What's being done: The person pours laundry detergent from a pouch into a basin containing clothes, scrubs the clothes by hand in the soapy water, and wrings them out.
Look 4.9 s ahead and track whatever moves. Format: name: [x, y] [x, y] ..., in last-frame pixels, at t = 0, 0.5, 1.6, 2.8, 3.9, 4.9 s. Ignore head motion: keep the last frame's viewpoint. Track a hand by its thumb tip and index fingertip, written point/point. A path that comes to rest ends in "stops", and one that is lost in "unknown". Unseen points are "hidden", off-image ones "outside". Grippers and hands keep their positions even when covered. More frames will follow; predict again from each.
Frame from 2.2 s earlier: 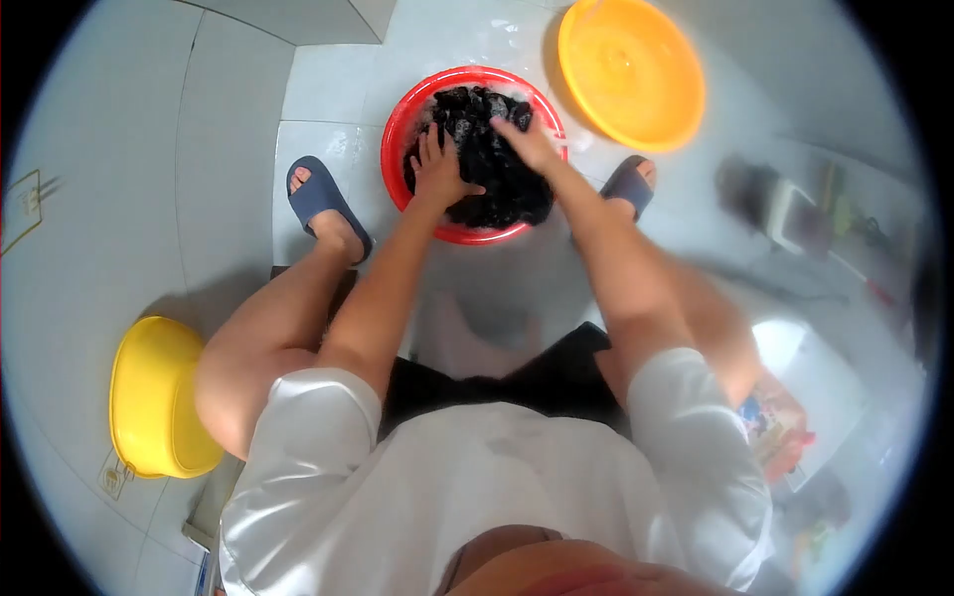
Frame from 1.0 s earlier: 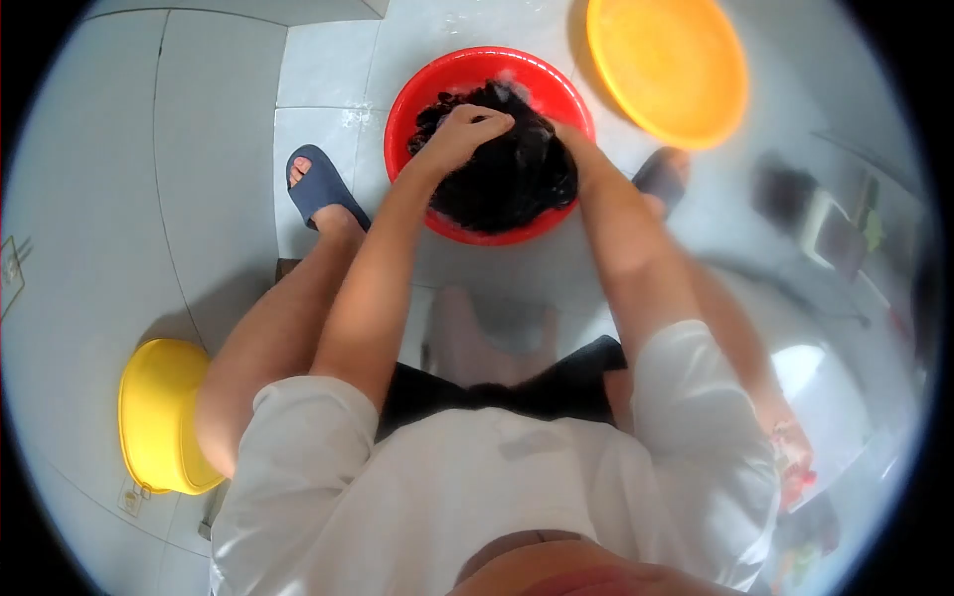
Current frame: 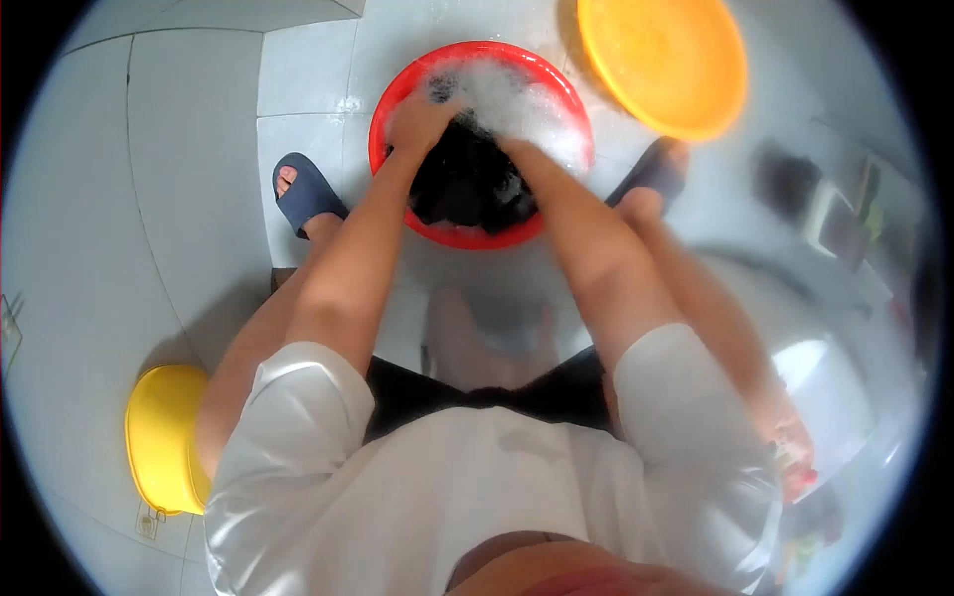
black wet garment: [468, 176] [491, 163] [470, 149] [467, 172] [486, 315] [556, 339]
left hand: [464, 105]/[429, 97] [501, 100]/[477, 89] [431, 95]/[423, 98] [442, 120]/[435, 128] [452, 242]/[442, 214] [446, 229]/[469, 117]
right hand: [479, 121]/[480, 118] [526, 92]/[500, 92] [488, 93]/[484, 87] [455, 114]/[464, 97] [447, 304]/[466, 196] [745, 299]/[857, 309]

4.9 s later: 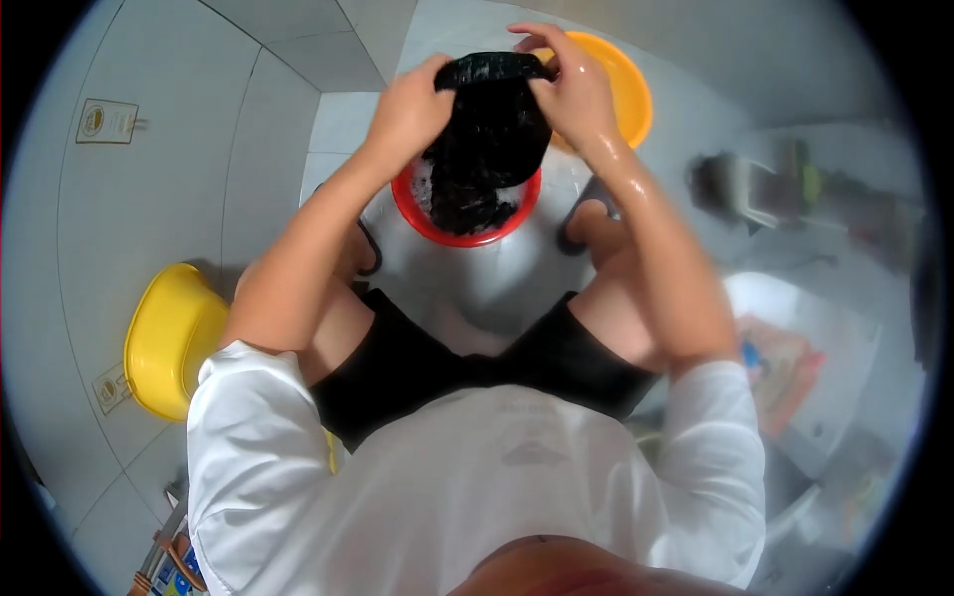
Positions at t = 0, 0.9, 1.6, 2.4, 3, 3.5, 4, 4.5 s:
black wet garment: [484, 127] [478, 142] [514, 119] [442, 123] [496, 130] [485, 119] [471, 117] [480, 137]
left hand: [444, 87]/[451, 63] [363, 123]/[398, 110] [523, 171]/[496, 111] [414, 51]/[431, 59] [478, 105]/[472, 109] [474, 30]/[491, 43] [450, 24]/[476, 44] [473, 49]/[490, 74]
right hand: [537, 79]/[514, 32] [594, 70]/[574, 59] [551, 63]/[510, 34] [474, 176]/[457, 118] [544, 29]/[533, 39] [512, 24]/[494, 37] [486, 36]/[482, 46] [496, 52]/[487, 70]

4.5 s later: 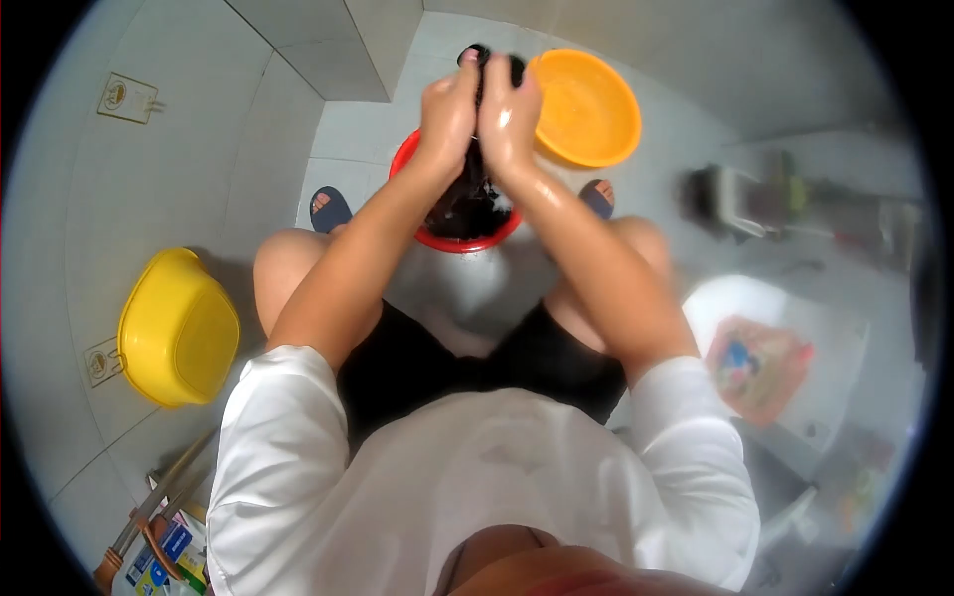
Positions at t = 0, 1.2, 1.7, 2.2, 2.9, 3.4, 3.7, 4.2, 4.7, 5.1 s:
black wet garment: [475, 134] [457, 143] [455, 148] [464, 138] [456, 148] [451, 143] [461, 141] [467, 122] [463, 117] [480, 117]
left hand: [472, 55]/[486, 78] [461, 61]/[477, 80] [459, 62]/[479, 79] [462, 61]/[481, 75] [465, 62]/[478, 74] [439, 56]/[454, 76] [433, 50]/[439, 80] [466, 21]/[476, 41] [455, 25]/[469, 44] [482, 47]/[485, 77]
right hand: [492, 57]/[484, 74] [471, 74]/[475, 93] [469, 76]/[474, 90] [484, 52]/[488, 65] [477, 62]/[481, 77] [432, 106]/[466, 67] [474, 79]/[498, 44] unknown

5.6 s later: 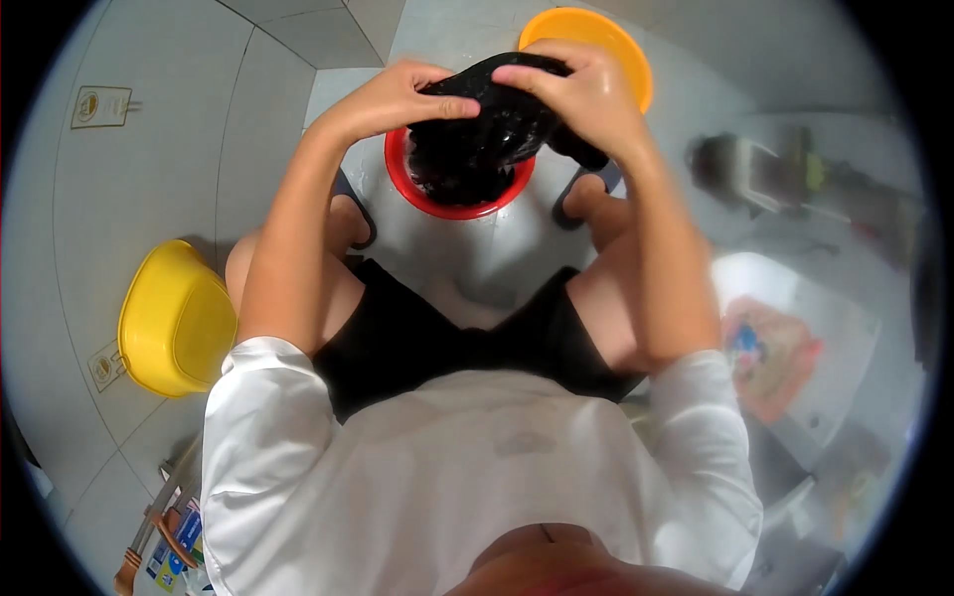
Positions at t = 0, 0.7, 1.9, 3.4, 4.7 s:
black wet garment: [489, 119] [467, 96] [442, 103] [436, 122] [487, 96]
left hand: [478, 112]/[464, 110] outside/[478, 16] outside/[466, 16] [440, 11]/[465, 38] [459, 93]/[452, 71]
right hand: [505, 81]/[510, 73] [482, 5]/[486, 29] [452, 32]/[465, 52] [453, 35]/[461, 64] outside/[543, 2]

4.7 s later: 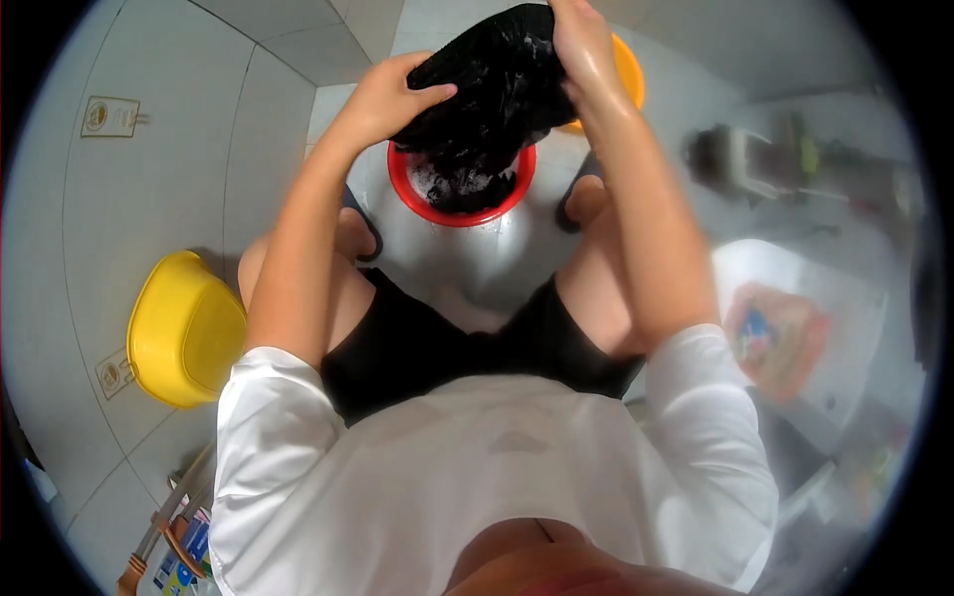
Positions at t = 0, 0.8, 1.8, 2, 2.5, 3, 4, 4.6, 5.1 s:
black wet garment: [484, 97] [431, 96] [471, 62] [475, 64] [507, 77] [581, 70] [456, 61] [481, 67] [485, 96]
left hand: [458, 94]/[450, 76] [415, 43]/[427, 51] [485, 79]/[480, 55] [495, 120]/[484, 82] [510, 134]/[508, 124] [474, 128]/[477, 108] [415, 11]/[431, 1] [493, 39]/[496, 21] [470, 99]/[471, 48]
right hand: outside/[531, 6] [463, 39]/outside [459, 16]/[428, 14] [437, 30]/[432, 29] [514, 13]/[521, 1] [771, 30]/[784, 45] [555, 82]/[550, 90] [455, 121]/[458, 73] [485, 69]/[478, 43]

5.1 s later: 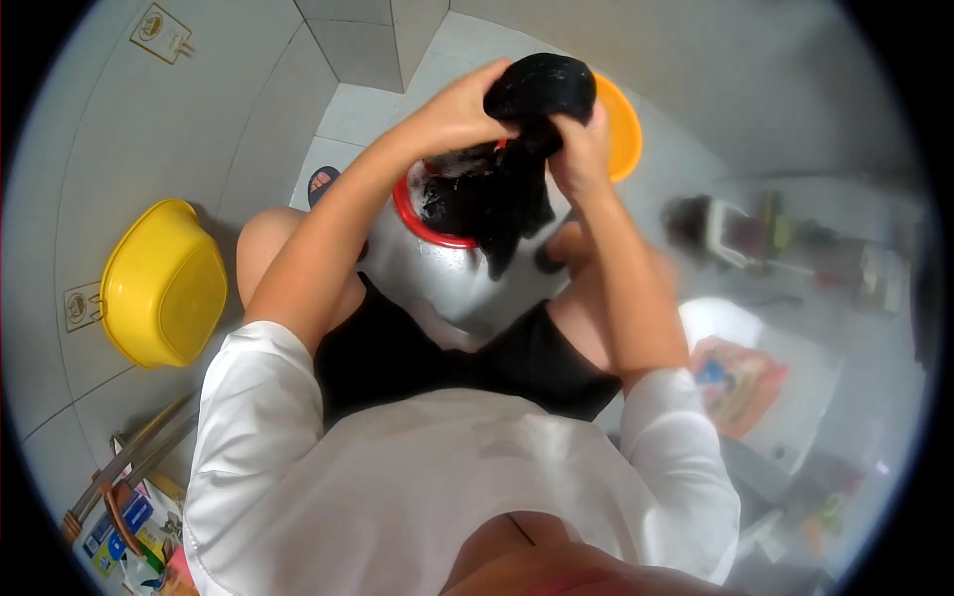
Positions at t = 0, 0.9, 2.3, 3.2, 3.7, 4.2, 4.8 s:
black wet garment: [529, 127] [469, 98] [502, 124] [495, 134] [498, 118] [499, 99] [493, 64]
left hand: [515, 126]/[525, 83] [513, 60]/[517, 56] [461, 77]/[514, 51] [481, 146]/[473, 137] [491, 131]/[484, 137] [503, 103]/[495, 109] [492, 12]/[541, 50]
right hand: [538, 104]/[539, 81] [463, 143]/[447, 89] [485, 128]/[471, 127] [503, 142]/[506, 113] [508, 99]/[501, 72] [516, 76]/[514, 49] [486, 81]/[477, 70]

